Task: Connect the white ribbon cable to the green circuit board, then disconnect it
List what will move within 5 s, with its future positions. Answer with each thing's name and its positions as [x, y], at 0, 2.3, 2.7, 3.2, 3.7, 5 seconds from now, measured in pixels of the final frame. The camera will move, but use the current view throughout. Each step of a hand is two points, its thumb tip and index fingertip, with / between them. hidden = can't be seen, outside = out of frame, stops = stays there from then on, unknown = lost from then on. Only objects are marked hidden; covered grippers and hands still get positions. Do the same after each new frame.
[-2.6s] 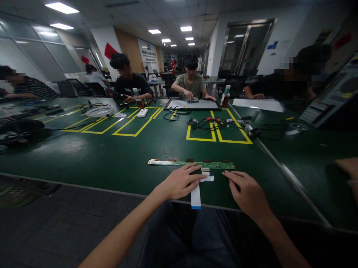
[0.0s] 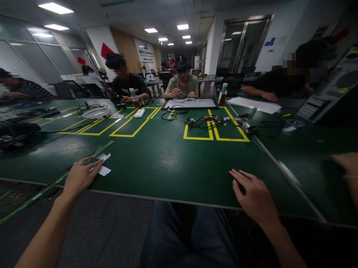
long green circuit board: [76, 167] [76, 167] [121, 160] [183, 161] [195, 161] [191, 162]
white ribbon cable with blue tip: [101, 167] [192, 185] [192, 185] [192, 185] [192, 185] [199, 185]
left hand: [101, 164]/[101, 161] [87, 175]/[88, 173] [126, 171]/[125, 158] [181, 177]/[186, 160] [190, 171]/[196, 161] [197, 185]/[201, 164]
right hand: [235, 182]/[230, 171] [235, 182]/[230, 172] [235, 182]/[230, 172] [235, 182]/[230, 172] [218, 182]/[209, 173] [207, 182]/[202, 169]

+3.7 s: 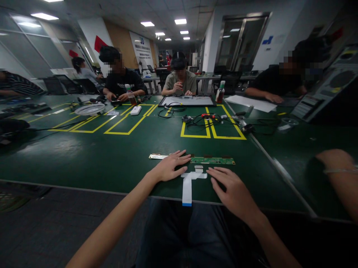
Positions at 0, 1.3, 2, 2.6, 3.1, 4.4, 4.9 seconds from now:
left hand: [187, 169]/[193, 159] [194, 183]/[198, 162] stops
right hand: [215, 179]/[206, 171] [203, 180]/[199, 167] [203, 179]/[200, 167] [202, 179]/[201, 166] [203, 179]/[199, 167] [203, 180]/[199, 167] [205, 178]/[199, 168]

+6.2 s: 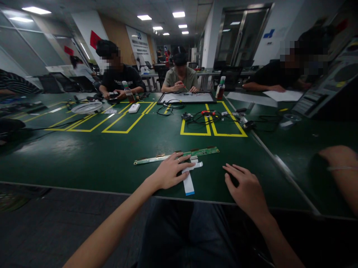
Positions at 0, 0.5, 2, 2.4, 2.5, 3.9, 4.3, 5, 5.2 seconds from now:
long green circuit board: [179, 156] [105, 156] [76, 161] [76, 161] [76, 161] [76, 161] [78, 161] [131, 151] [162, 151]
white ribbon cable with blue tip: [188, 176] [120, 156] hidden [107, 162] [109, 162] [188, 179] stops
left hand: [188, 173]/[194, 164] [119, 155]/[121, 149] unknown

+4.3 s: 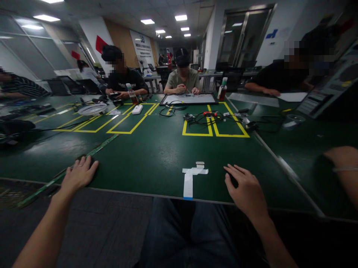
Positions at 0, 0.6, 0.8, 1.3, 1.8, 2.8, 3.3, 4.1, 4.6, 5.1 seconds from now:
long green circuit board: [83, 160] [134, 151] [164, 151] [187, 156] stops
left hand: [97, 161]/[91, 159] [139, 159]/[138, 151] [167, 163]/[169, 152] [186, 168]/[191, 158] [186, 168]/[191, 161] [193, 173]/[198, 162] stops
right hand: [227, 175]/[224, 168] [227, 175]/[224, 168] [227, 175]/[224, 168] [227, 176]/[224, 168] [216, 178]/[209, 169] [201, 172]/[198, 166] [202, 172]/[198, 168] [203, 172]/[200, 168] [203, 171]/[200, 167] [204, 168]/[201, 166]

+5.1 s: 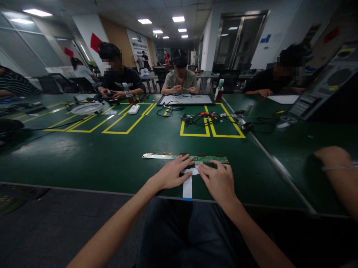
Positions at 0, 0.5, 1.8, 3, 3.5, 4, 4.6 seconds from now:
long green circuit board: [186, 158] [185, 158] [182, 157] [74, 163] stops
white ribbon cable with blue tip: [189, 179] [189, 179] [188, 177] [94, 162] [94, 161] [94, 163] [120, 167]
left hand: [191, 174]/[196, 163] [190, 174]/[199, 166] [188, 174]/[197, 169] [92, 161]/[94, 155] [93, 158]/[88, 154] [91, 158]/[93, 154] [124, 162]/[124, 157]
right hand: [201, 169]/[199, 166] [202, 168]/[199, 165] [215, 172]/[209, 165] [221, 174]/[216, 167] stops

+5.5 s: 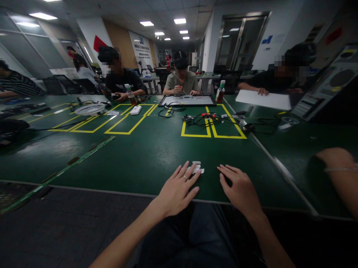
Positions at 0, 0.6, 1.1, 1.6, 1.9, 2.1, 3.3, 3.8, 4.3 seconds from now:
long green circuit board: [78, 162] [78, 162] [93, 157] [162, 152] [183, 156] stops
left hand: [199, 192]/[203, 171] [106, 153]/[95, 149] [111, 155]/[108, 153] [176, 159]/[175, 153] [192, 166]/[193, 157] [192, 168]/[194, 158] [192, 174]/[196, 161] stops
right hand: [222, 175]/[216, 168] [222, 175]/[217, 168] [222, 175]/[217, 168] [222, 175]/[217, 168] [222, 175]/[217, 168] [222, 175]/[216, 168] [198, 174]/[194, 168] stops

